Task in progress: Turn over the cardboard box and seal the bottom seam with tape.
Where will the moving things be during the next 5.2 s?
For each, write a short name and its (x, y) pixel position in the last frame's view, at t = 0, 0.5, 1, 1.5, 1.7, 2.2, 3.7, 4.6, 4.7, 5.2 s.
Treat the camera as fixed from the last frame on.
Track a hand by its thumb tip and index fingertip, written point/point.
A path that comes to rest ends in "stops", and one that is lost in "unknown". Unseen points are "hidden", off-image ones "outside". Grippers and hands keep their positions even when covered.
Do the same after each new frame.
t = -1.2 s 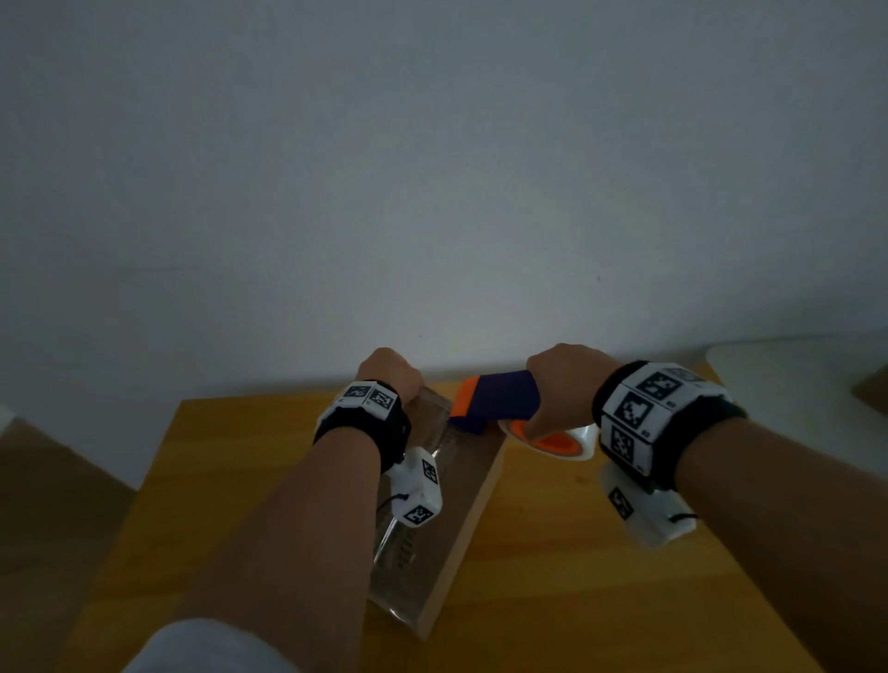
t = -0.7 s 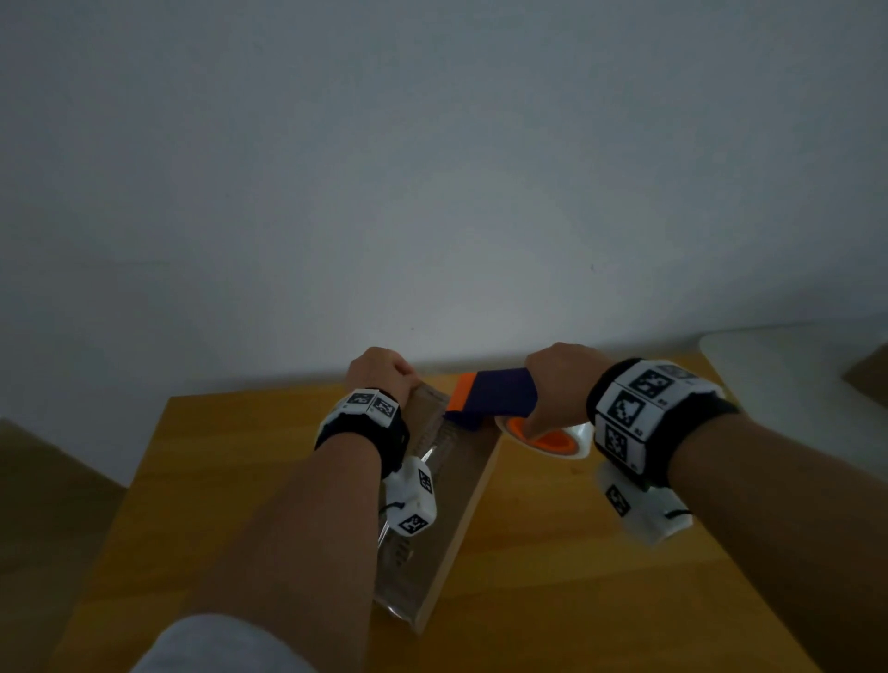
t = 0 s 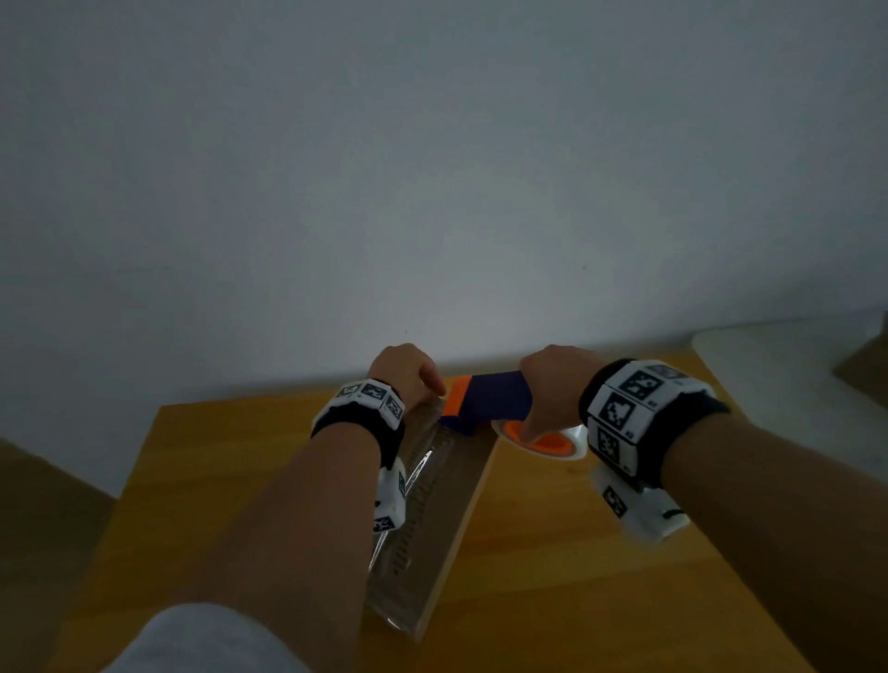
brown cardboard box: (422, 511) (422, 513) (424, 514) (428, 517) (429, 519) (439, 519) (446, 525) (444, 532) stops
purple and orange tape dispenser: (515, 412) (510, 411) (522, 417) (569, 429) (569, 432) (570, 428) (603, 443) (565, 434) (560, 427) (565, 421)
left hand: (438, 386)/(443, 386) (441, 394)/(444, 392) (441, 397)/(445, 396) (441, 396)/(445, 397) (442, 397)/(445, 398) (488, 415)/(488, 410) (485, 422)/(486, 416) (483, 424)/(483, 421) (483, 424)/(483, 421) (470, 411)/(483, 409)
right hand: (515, 435)/(532, 404) (512, 436)/(524, 402) (535, 447)/(540, 411) (591, 461)/(587, 426) (591, 463)/(585, 428) (584, 453)/(590, 427) (630, 476)/(620, 447) (550, 424)/(577, 399) (557, 426)/(572, 403) (557, 439)/(572, 411)

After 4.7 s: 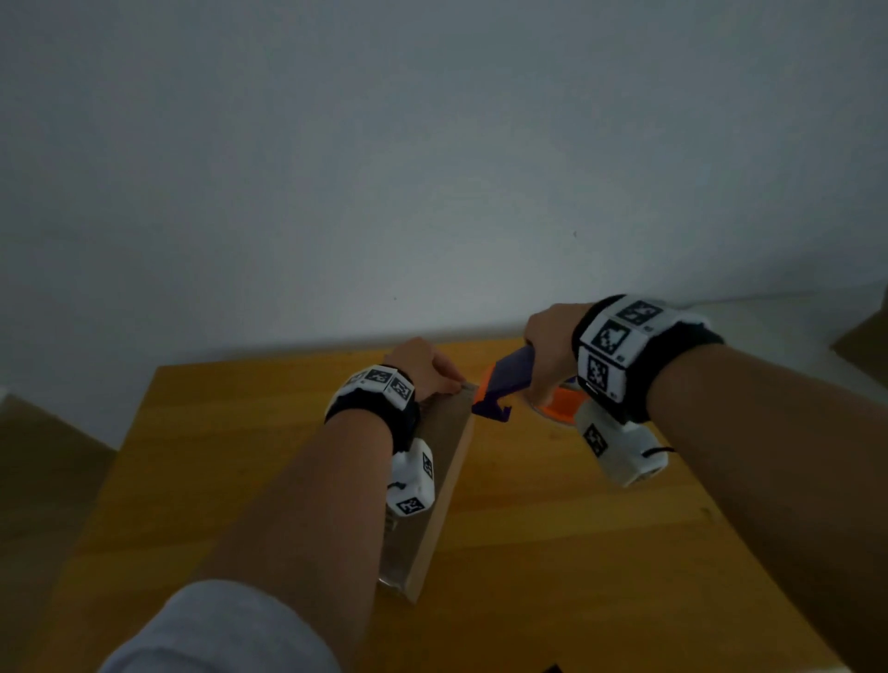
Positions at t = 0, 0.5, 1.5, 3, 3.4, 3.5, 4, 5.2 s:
brown cardboard box: (419, 486) (417, 483) (474, 480) (444, 426) (447, 383) (442, 363) (448, 333) (449, 332)
purple and orange tape dispenser: (533, 386) (540, 381) (563, 379) (568, 425) stops
left hand: (462, 384)/(463, 383) (449, 372)/(463, 371) (428, 377)/(420, 379) (365, 390)/(343, 405) (368, 368)/(359, 375) (359, 349)/(362, 352) (369, 325)/(370, 319) (363, 299)/(370, 317)
right hand: (531, 385)/(545, 363) (530, 399)/(548, 372) (530, 392)/(571, 372) (519, 369)/(530, 405) (521, 355)/(524, 356) (520, 337)/(524, 345) (519, 321)/(517, 321) (515, 291)/(516, 286)

